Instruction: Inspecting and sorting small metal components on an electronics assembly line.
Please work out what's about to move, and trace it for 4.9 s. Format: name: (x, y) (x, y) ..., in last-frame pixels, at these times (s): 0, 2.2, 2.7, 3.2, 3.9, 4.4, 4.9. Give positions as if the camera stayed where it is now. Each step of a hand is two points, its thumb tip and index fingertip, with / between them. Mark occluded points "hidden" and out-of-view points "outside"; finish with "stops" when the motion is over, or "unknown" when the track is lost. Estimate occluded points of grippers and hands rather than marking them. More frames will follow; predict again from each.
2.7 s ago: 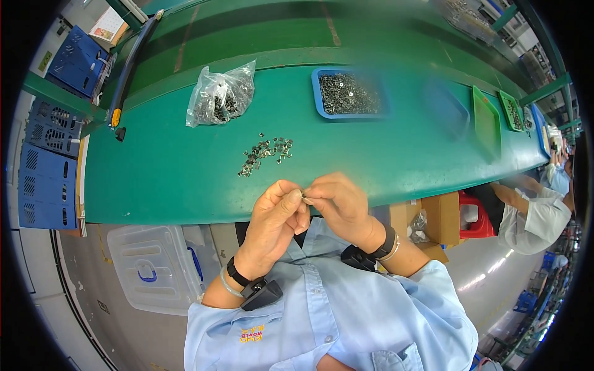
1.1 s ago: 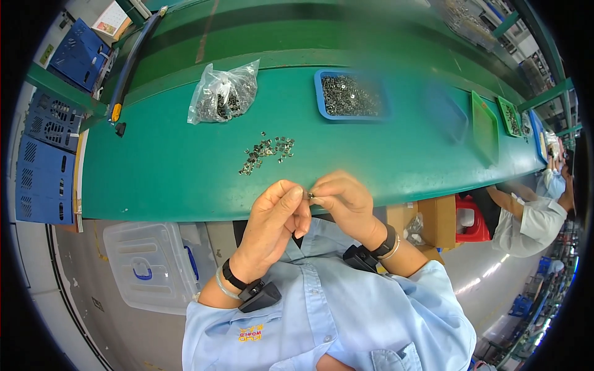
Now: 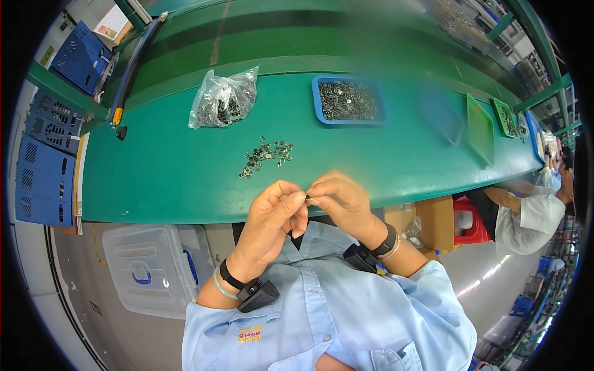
small dark metal component: hidden hidden hidden hidden hidden (294, 147) (301, 157)
left hand: (297, 192)/(303, 196) (298, 194)/(302, 197) (299, 196)/(303, 195) (300, 197)/(302, 194) (288, 188)/(296, 185) (273, 188)/(281, 185) (292, 157)/(300, 159)

